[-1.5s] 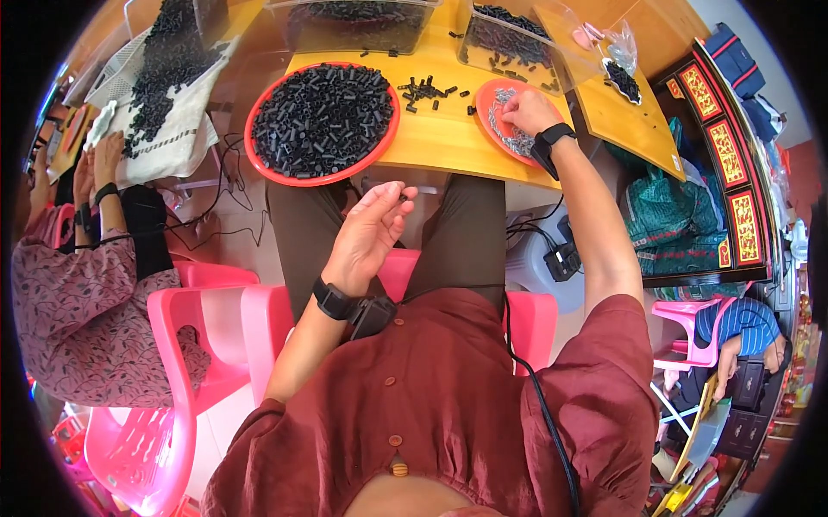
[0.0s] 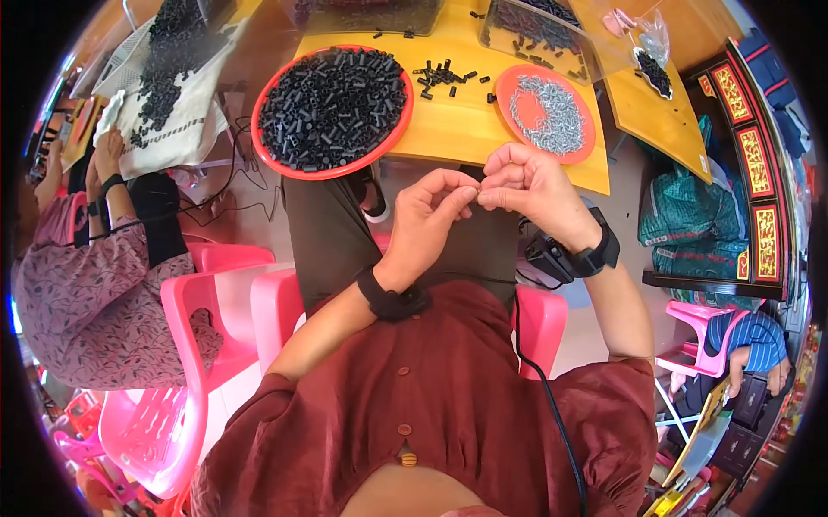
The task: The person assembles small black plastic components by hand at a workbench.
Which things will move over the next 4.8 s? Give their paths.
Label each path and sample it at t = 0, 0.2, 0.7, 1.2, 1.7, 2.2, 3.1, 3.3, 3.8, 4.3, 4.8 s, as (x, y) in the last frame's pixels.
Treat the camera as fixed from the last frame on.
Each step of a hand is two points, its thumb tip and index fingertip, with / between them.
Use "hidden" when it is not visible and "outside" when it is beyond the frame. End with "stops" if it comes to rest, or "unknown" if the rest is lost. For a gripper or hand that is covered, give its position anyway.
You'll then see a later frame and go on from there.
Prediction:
small black plastic cap: hidden hidden hidden hidden hidden (494, 170) (442, 152) (442, 153) (436, 152) (430, 151) (427, 148)
small silver metal pin: (479, 189) (482, 176) (496, 163) (502, 154) (508, 159) (486, 156) (443, 153) (442, 154) hidden hidden hidden
black plastic tube: (470, 75) (470, 75) (470, 75) (470, 75) (470, 75) (470, 75) (470, 75) (470, 75) (470, 75) (473, 80) (455, 93)
left hand: (470, 192)/(476, 191) (473, 179)/(479, 180) (485, 167)/(486, 161) (496, 155)/(502, 161) (497, 161)/(496, 155) (485, 164)/(493, 169) (428, 136)/(439, 140) (429, 137)/(441, 142) (425, 145)/(433, 153) (416, 138)/(424, 143) (411, 137)/(421, 139)
right hand: (484, 196)/(488, 178) (487, 185)/(494, 165) (501, 169)/(507, 149) (513, 157)/(515, 146) (513, 155)/(512, 173) (534, 137)/(536, 131) (456, 156)/(456, 144) (455, 156)/(454, 144) (447, 158)/(450, 152) (480, 84)/(476, 76) (465, 102)/(472, 101)

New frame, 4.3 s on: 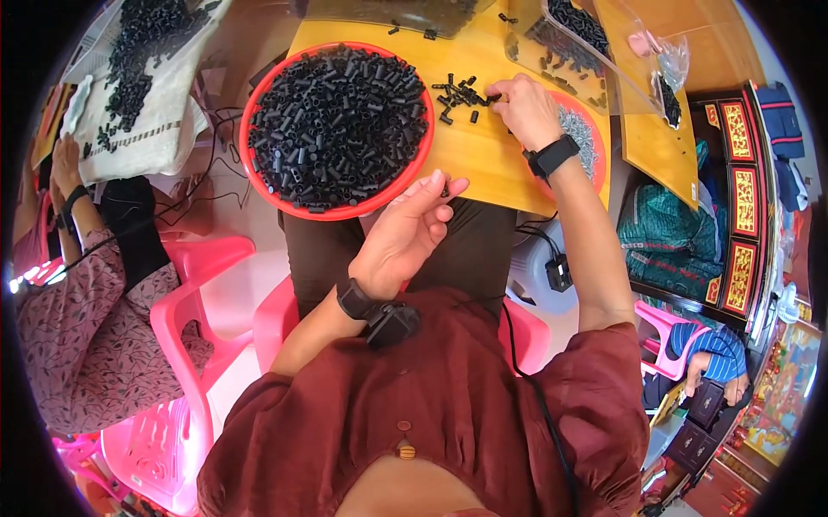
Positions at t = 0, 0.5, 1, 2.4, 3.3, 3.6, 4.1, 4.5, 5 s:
small black plastic cap: (446, 191) (444, 188) (450, 197) (464, 196) (479, 208) (487, 218) (488, 231) (489, 241) hidden
black plastic tube: (493, 97) (480, 125) (461, 211) (476, 216) (488, 220) (495, 231) (496, 234) (496, 236) hidden
left hand: (433, 174)/(441, 181) (428, 173)/(438, 176) (435, 177)/(446, 182) (464, 204)/(464, 186) (477, 210)/(479, 194) (484, 219)/(490, 214) (492, 234)/(492, 251) (481, 221)/(488, 253) (474, 208)/(502, 225)
right hand: (499, 102)/(495, 91) (489, 137)/(496, 134) (464, 223)/(476, 212) (476, 234)/(488, 223) (487, 237)/(494, 200) (491, 249)/(496, 212) (489, 254)/(506, 231) (487, 249)/(515, 238) (541, 145)/(561, 150)

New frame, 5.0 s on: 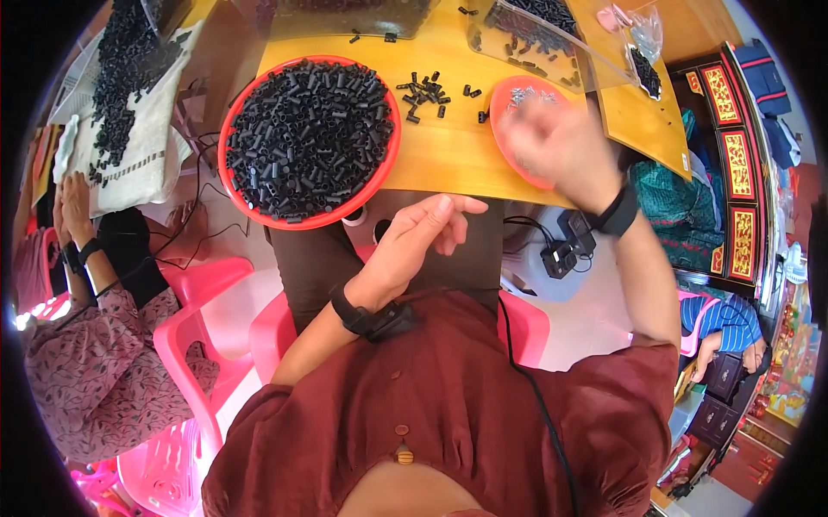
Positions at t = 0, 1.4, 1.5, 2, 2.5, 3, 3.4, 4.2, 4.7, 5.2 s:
small silver metal pin: hidden hidden hidden hidden (465, 195) (455, 209) hidden hidden hidden hidden
black plastic tube: hidden hidden hidden hidden hidden hidden hidden (424, 104) (441, 180) (441, 202)
left hand: (447, 199)/(481, 215) (432, 196)/(442, 195) (432, 196)/(442, 196) (431, 198)/(437, 189) (426, 191)/(435, 182) (434, 196)/(442, 194) (431, 191)/(440, 190) (415, 181)/(427, 176) (426, 186)/(439, 188) (414, 180)/(421, 180)
right hand: (508, 128)/(531, 132) (532, 142)/(539, 142) (540, 138)/(549, 138) (529, 139)/(538, 139) (476, 189)/(475, 183) (457, 213)/(464, 204) (468, 187)/(470, 180) (432, 110)/(432, 106) (449, 186)/(443, 177) (450, 214)/(457, 199)

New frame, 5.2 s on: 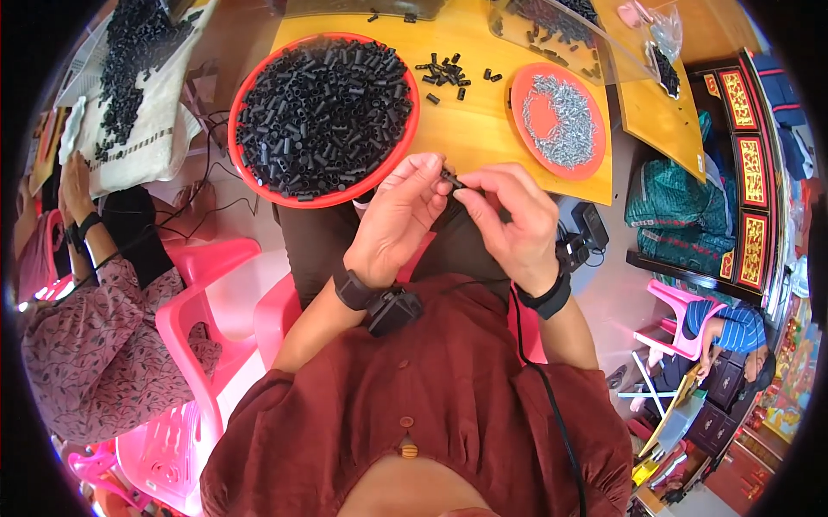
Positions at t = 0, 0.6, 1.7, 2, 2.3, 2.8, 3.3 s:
small black plastic cap: (445, 173) (450, 179) (475, 185) (480, 195) (484, 205) (492, 222) hidden
black plastic tube: (457, 184) (454, 187) (483, 198) (486, 202) (490, 206) (496, 213) hidden
left hand: (428, 160)/(436, 161) (436, 168)/(438, 166) (467, 187)/(466, 163) (473, 191)/(472, 167) (487, 206)/(478, 175) (469, 191)/(487, 173) (460, 178)/(482, 174)
right hand: (466, 196)/(473, 181) (459, 201)/(469, 191) (475, 214)/(483, 172) (481, 216)/(492, 186) (487, 233)/(507, 209) (486, 233)/(510, 222) (561, 92)/(568, 103)

